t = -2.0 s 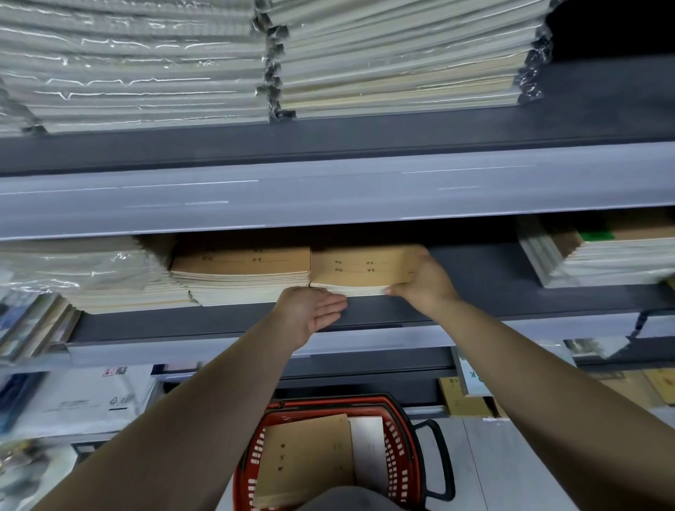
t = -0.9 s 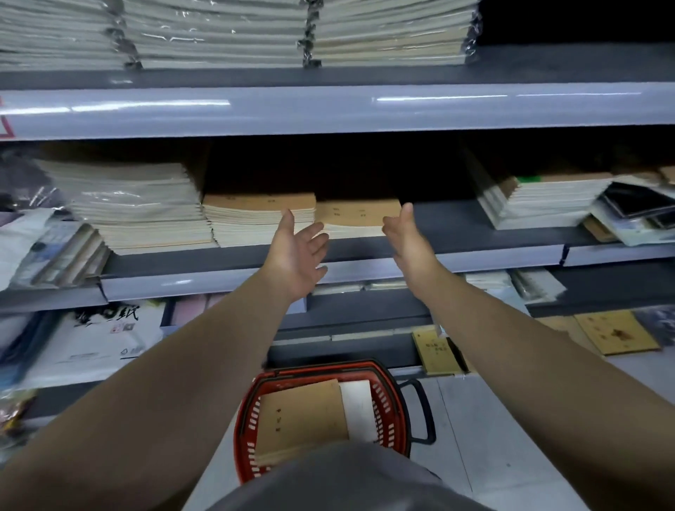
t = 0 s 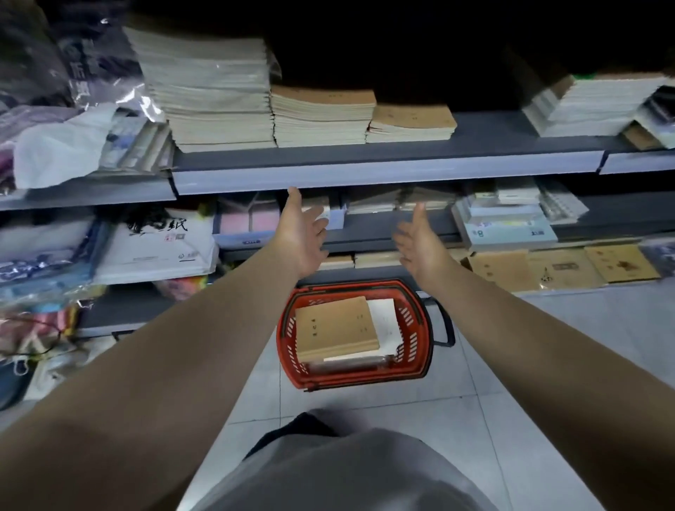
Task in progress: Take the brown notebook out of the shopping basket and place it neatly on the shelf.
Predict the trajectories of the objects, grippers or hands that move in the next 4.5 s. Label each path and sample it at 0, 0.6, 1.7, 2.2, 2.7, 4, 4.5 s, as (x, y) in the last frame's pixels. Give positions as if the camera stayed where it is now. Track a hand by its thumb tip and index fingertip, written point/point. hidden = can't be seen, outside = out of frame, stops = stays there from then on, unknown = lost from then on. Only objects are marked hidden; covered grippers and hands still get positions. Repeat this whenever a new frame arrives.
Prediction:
brown kraft notebook: (335, 326) (335, 326) (335, 326) (336, 326) (334, 317) (399, 303) (435, 267)
left hand: (298, 187)/(324, 210) (312, 236)/(321, 255) (313, 321)/(320, 341) (312, 325)/(317, 332) (324, 323)/(322, 324) (383, 298)/(384, 291) (409, 282)/(406, 248)
right hand: (417, 204)/(397, 224) (407, 239)/(392, 259) (374, 312)/(372, 326) (376, 312)/(377, 327) (380, 311)/(377, 322) (454, 313)/(444, 305) (501, 305)/(487, 291)

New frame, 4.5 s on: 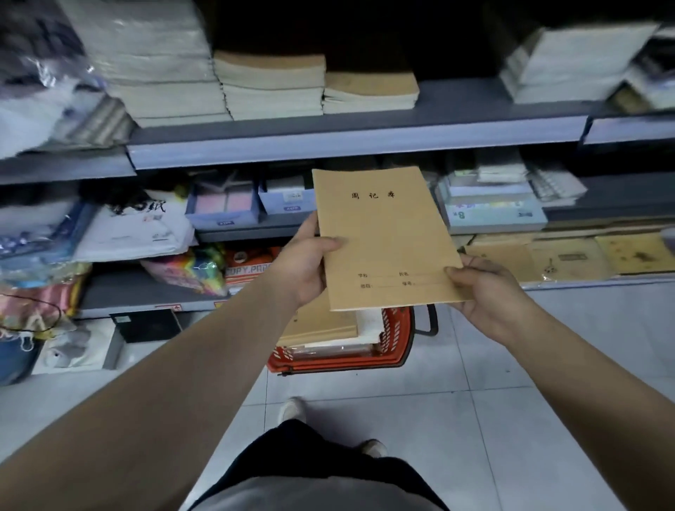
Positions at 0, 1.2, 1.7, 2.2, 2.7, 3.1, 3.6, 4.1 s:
brown kraft notebook: (386, 236) (395, 109) (382, 84) (376, 72) (370, 76) (368, 83) (368, 84) (373, 79)
left hand: (341, 246)/(342, 210) (361, 144)/(360, 118) (359, 109)/(360, 100) (348, 91)/(349, 83) (340, 91)/(346, 87) (332, 94)/(351, 104) (335, 95)/(344, 109) (310, 82)/(321, 95)
right hand: (445, 274)/(433, 260) (446, 148)/(441, 138) (436, 112)/(430, 103) (402, 108)/(409, 92) (391, 107)/(408, 94) (388, 100)/(406, 89) (386, 105)/(400, 88) (404, 73)/(423, 90)

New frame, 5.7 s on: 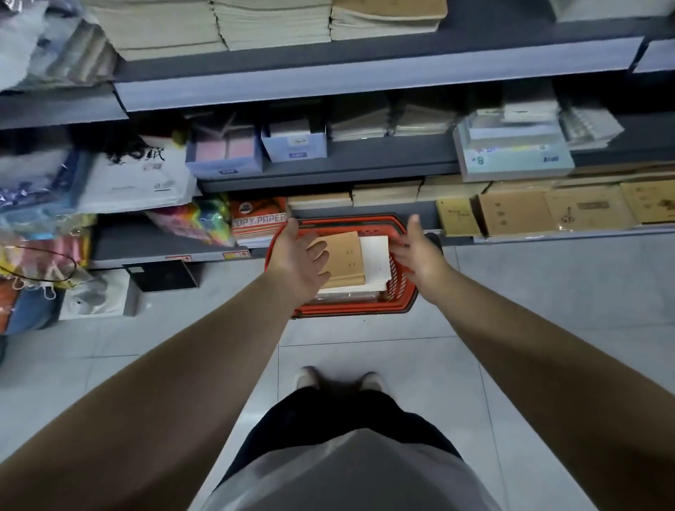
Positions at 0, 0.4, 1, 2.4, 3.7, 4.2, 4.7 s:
brown kraft notebook: (332, 259) (332, 259) (332, 259) (324, 259) (364, 232) (347, 183) (336, 125)
left hand: (297, 218)/(317, 233) (305, 246)/(318, 262) (304, 256)/(320, 267) (322, 261)/(326, 267) (320, 223)/(327, 215) (286, 167)/(304, 157) (262, 100)/(281, 81)
right hand: (412, 212)/(394, 237) (380, 241)/(370, 260) (351, 267)/(355, 273) (341, 284)/(345, 270) (398, 232)/(386, 235) (386, 208)/(377, 194) (382, 154)/(372, 137)

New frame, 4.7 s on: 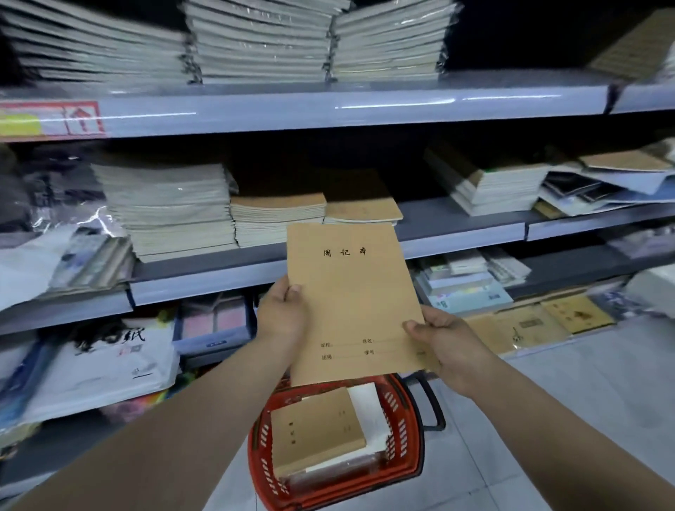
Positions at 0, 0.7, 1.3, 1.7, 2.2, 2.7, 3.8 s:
brown kraft notebook: (353, 300) (391, 226) (382, 213) (367, 207) (361, 207) (357, 208) (369, 196)
left hand: (292, 288)/(307, 272) (345, 224)/(354, 219) (368, 231)/(367, 235) (349, 223)/(349, 226) (338, 218)/(342, 223) (334, 223)/(339, 222) (310, 209)/(334, 222)
right hand: (405, 323)/(392, 310) (435, 244)/(425, 235) (418, 211)/(417, 215) (386, 212)/(394, 208) (378, 219)/(383, 197) (375, 217)/(382, 196) (396, 200)/(396, 206)

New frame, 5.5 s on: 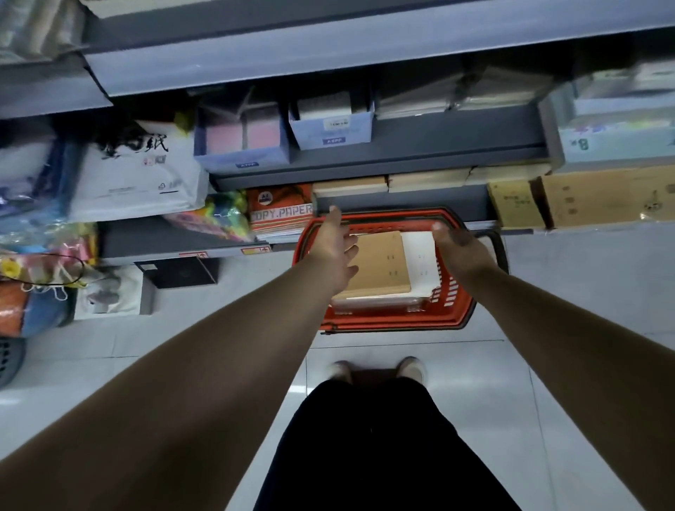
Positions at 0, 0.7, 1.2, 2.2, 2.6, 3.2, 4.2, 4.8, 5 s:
brown kraft notebook: (369, 263) (369, 263) (359, 263) (357, 256) (371, 256) (413, 209) (502, 60) outside outside
left hand: (340, 205)/(349, 228) (349, 245)/(357, 258) (354, 276)/(369, 286) (372, 262)/(377, 268) (358, 266)/(355, 261) (372, 220)/(377, 216) (399, 62)/(410, 52) outside outside
right hand: (435, 221)/(435, 236) (404, 274)/(409, 264) (395, 278)/(393, 275) (387, 276)/(386, 270) (422, 247)/(425, 250) (461, 241)/(463, 237) (613, 173)/(603, 149) outside outside

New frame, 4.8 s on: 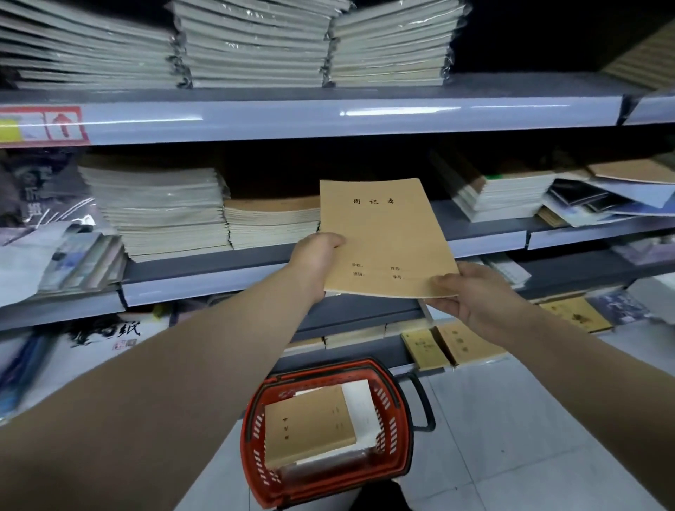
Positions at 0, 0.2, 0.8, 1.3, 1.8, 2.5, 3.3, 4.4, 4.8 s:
brown kraft notebook: (382, 237) (386, 228) (384, 215) (369, 213) (364, 210) (356, 210) (361, 205) stops
left hand: (342, 242)/(343, 242) (351, 234)/(352, 235) (351, 221)/(349, 216) (348, 239)/(353, 240) (342, 231)/(346, 232) (329, 228)/(335, 233) (319, 194)/(347, 202) (275, 319)/(301, 328) (279, 337)/(294, 349)
right hand: (431, 277)/(425, 268) (432, 261)/(425, 253) (418, 229)/(416, 224) (400, 224)/(397, 224) (385, 229)/(391, 219) (373, 218)/(384, 215) (406, 190)/(405, 214) (357, 324)/(359, 336) (337, 357)/(345, 355)

